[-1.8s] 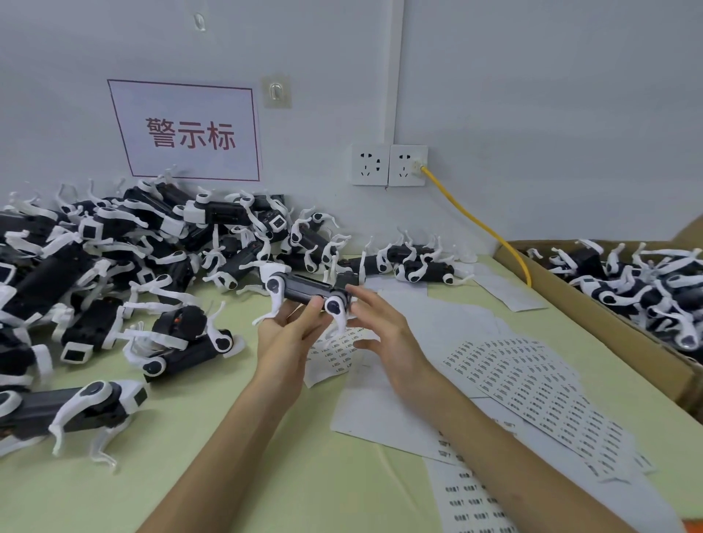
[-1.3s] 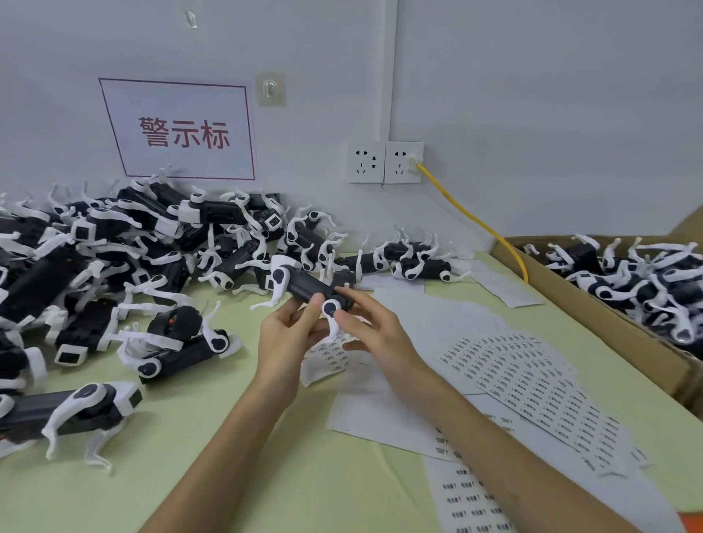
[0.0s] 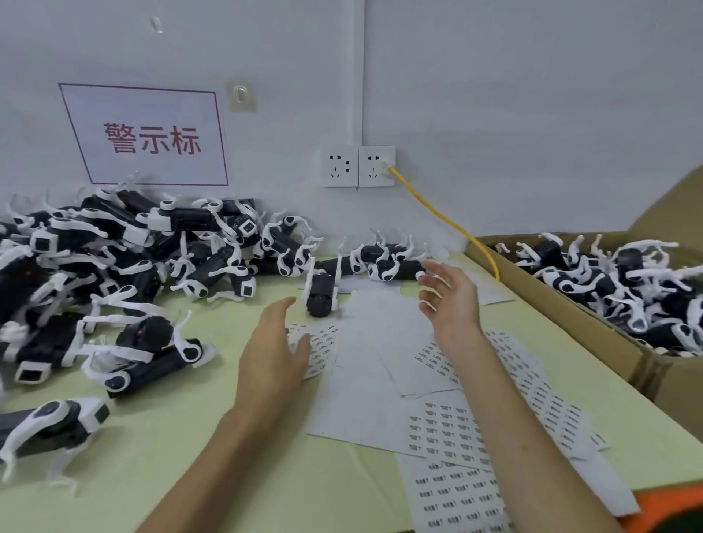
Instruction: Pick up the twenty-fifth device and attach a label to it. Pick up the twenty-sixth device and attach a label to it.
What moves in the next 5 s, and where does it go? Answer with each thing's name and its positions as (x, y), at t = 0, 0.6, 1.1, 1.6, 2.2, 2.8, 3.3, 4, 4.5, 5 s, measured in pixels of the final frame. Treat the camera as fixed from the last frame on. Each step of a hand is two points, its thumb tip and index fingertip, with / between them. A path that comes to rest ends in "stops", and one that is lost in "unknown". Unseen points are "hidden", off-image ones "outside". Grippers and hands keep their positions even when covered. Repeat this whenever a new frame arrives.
black and white robot dog toy: (322, 292) (326, 295) (338, 280) (362, 274) (336, 293) (360, 316) (332, 294) (259, 290) (257, 289) (238, 293)
small white label sheet: (315, 346) (315, 346) (315, 346) (315, 346) (315, 346) (315, 346) (315, 346) (315, 346) (295, 359) (296, 357)
left hand: (306, 332)/(293, 296) (338, 308)/(331, 282) (324, 281)/(330, 288) (344, 297)/(334, 283) (325, 279)/(352, 286) (350, 300)/(367, 307) (315, 286)/(341, 286) (242, 285)/(272, 285) (247, 272)/(273, 287) (261, 275)/(265, 285)
right hand: (435, 268)/(419, 267) (394, 279)/(381, 285) (376, 290)/(370, 287) (350, 290)/(371, 263) (338, 309)/(345, 275) (352, 287)/(361, 297) (351, 294)/(346, 279) (298, 377)/(301, 341) (295, 373)/(300, 335) (316, 359)/(307, 339)

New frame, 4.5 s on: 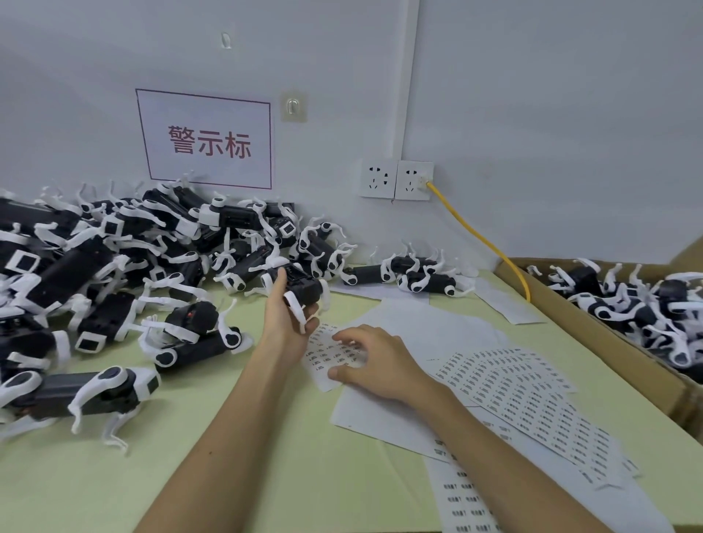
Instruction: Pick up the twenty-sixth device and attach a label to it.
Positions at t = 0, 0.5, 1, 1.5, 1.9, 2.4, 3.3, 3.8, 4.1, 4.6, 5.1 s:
black and white robot dog toy: (297, 286) (281, 287) (280, 289) (326, 289) (327, 290) (331, 295) (312, 287) (313, 292) (310, 288) (321, 287) (341, 295)
small white label sheet: (328, 355) (327, 355) (331, 347) (354, 331) (358, 333) (359, 338) (355, 322) (360, 338) stops
left hand: (289, 269)/(311, 285) (302, 272)/(305, 283) (297, 272)/(308, 284) (347, 291)/(351, 304) (348, 288)/(357, 300) (353, 292)/(358, 306) (332, 284)/(340, 292) (324, 280)/(348, 295) (323, 276)/(348, 297) (337, 279)/(361, 293) (361, 297)/(379, 309)
right hand: (326, 369)/(332, 334) (345, 359)/(339, 339) (328, 364)/(333, 349) (359, 318)/(364, 294) (366, 310)/(372, 303) (369, 312)/(373, 316) (384, 308)/(380, 311) (366, 302)/(371, 309) (367, 302)/(374, 309) (376, 302)/(370, 315) (380, 303)/(378, 319)

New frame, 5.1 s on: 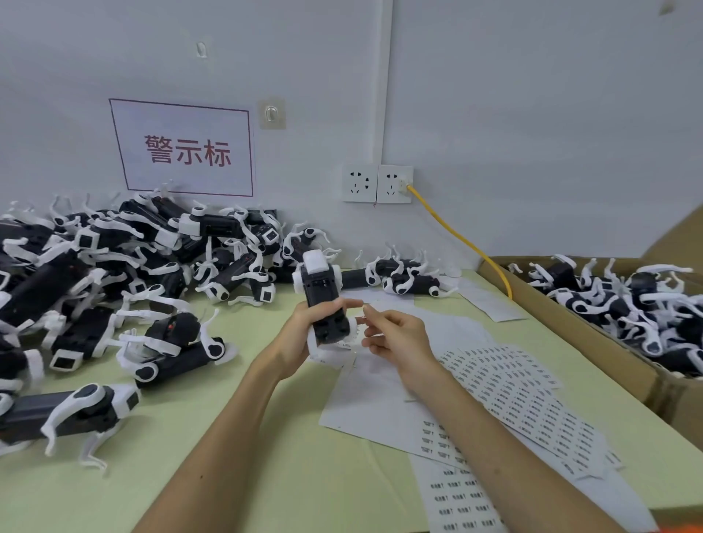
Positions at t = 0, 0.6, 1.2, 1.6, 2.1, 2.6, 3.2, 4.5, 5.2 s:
black and white robot dog toy: (324, 300) (331, 303) (305, 292) (295, 286) (310, 277) (319, 278) (321, 278) (318, 279) (316, 282)
left hand: (344, 301)/(361, 312) (351, 307)/(365, 314) (333, 296)/(326, 292) (288, 273)/(308, 277) (321, 284)/(327, 285) (337, 284)/(353, 289) (339, 283)/(350, 297) (338, 284)/(341, 289) (329, 290)/(327, 292)
right hand: (364, 307)/(362, 323) (367, 316)/(366, 321) (371, 310)/(363, 306) (368, 316)/(355, 302) (342, 329)/(322, 298) (346, 321)/(329, 286) (347, 320)/(328, 288) (347, 316)/(327, 289) (346, 319)/(326, 294)

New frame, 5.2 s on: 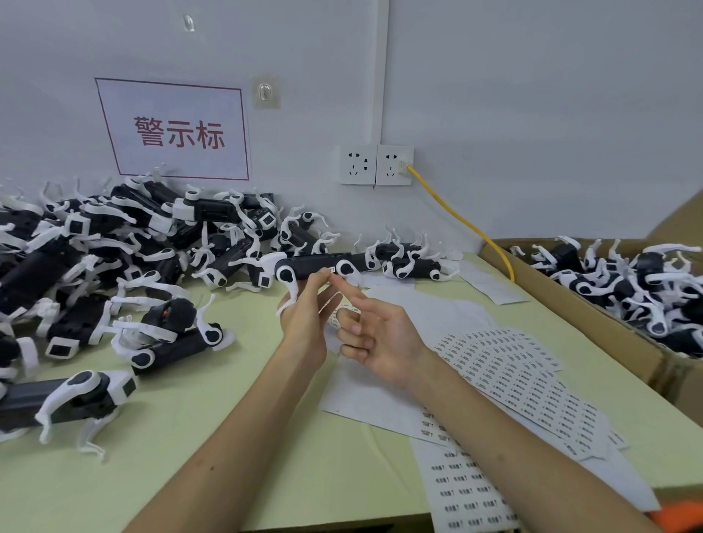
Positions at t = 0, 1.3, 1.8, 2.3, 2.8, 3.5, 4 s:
black and white robot dog toy: (314, 266) (309, 270) (309, 271) (295, 277) (324, 285) (315, 291) (315, 290)
left hand: (327, 273)/(326, 276) (320, 276)/(322, 281) (323, 273)/(332, 277) (306, 267)/(325, 281) (341, 301)/(355, 302) (334, 316)/(350, 316) (332, 298)/(350, 301)
right hand: (345, 303)/(324, 277) (343, 299)/(316, 281) (347, 303)/(317, 299) (365, 293)/(342, 289) (352, 304)/(350, 296) (345, 301)/(347, 270) (359, 293)/(347, 280)

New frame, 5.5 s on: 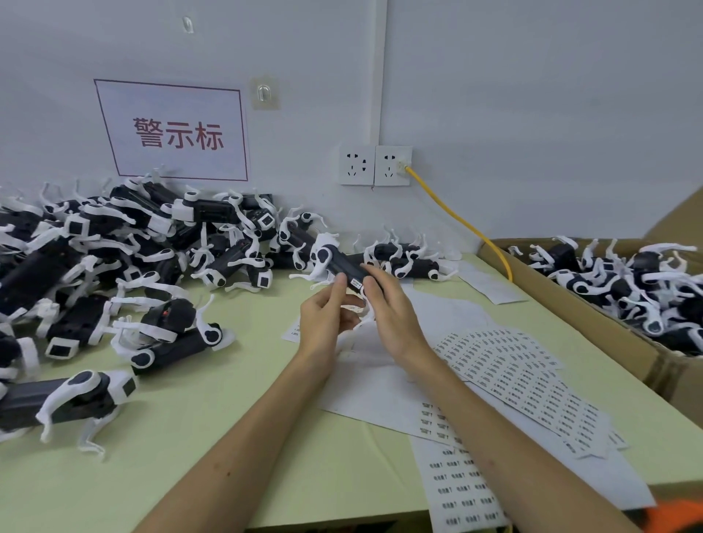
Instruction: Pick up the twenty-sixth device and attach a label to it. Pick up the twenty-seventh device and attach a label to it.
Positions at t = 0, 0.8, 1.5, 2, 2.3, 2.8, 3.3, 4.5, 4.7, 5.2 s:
black and white robot dog toy: (346, 269) (565, 195) hidden hidden hidden hidden hidden hidden hidden hidden
black and white robot dog toy: (177, 348) (177, 348) (177, 348) (177, 348) (167, 346) (174, 328) (246, 287) (371, 262) (389, 253) (352, 269)
black and white robot dog toy with round end: (167, 318) (167, 318) (167, 318) (167, 318) (167, 318) (190, 304) (261, 276) (273, 314) stops
left hand: (343, 277)/(359, 294) (329, 292)/(339, 292) (283, 268)/(280, 271) (183, 271)/(236, 288) (198, 299)/(233, 293) (220, 293)/(230, 299) (263, 290)/(270, 302) (312, 282)/(308, 276) (296, 265)/(300, 265) (340, 272)/(338, 296)
right hand: (365, 278)/(357, 265) (577, 259)/(526, 253) (477, 257)/(458, 254) (434, 260)/(419, 262) (430, 260)/(415, 264) (427, 260)/(410, 265) (422, 263)/(406, 269) (394, 263)/(388, 269) (409, 255)/(399, 266) (367, 284)/(365, 278)

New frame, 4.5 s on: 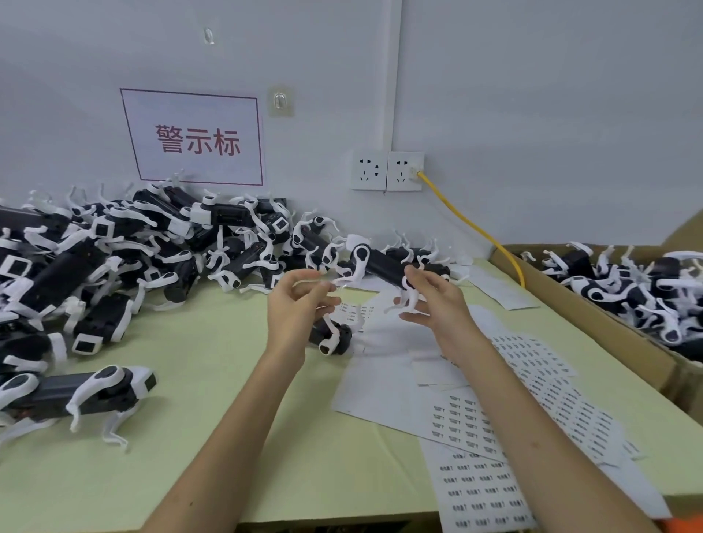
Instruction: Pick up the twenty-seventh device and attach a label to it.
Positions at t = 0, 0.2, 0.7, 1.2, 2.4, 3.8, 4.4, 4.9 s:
black and white robot dog toy: (383, 266) (401, 257) (365, 273) (352, 281) (342, 285) (309, 289) (321, 289) (323, 291)
small white label sheet: (351, 316) (351, 316) (351, 316) (351, 316) (351, 316) (336, 333) (345, 330) (345, 330)
left hand: (325, 285)/(322, 279) (310, 268)/(314, 268) (353, 275)/(351, 299) (356, 282)/(360, 284) (337, 280)/(348, 285) (302, 284)/(318, 293) (311, 284)/(329, 296) (309, 289)/(329, 297)
right hand: (406, 267)/(400, 273) (421, 259)/(411, 271) (379, 288)/(377, 282) (375, 288)/(365, 297) (389, 304)/(381, 297) (343, 345)/(343, 323) (340, 333)/(346, 338) (346, 333)/(350, 348)

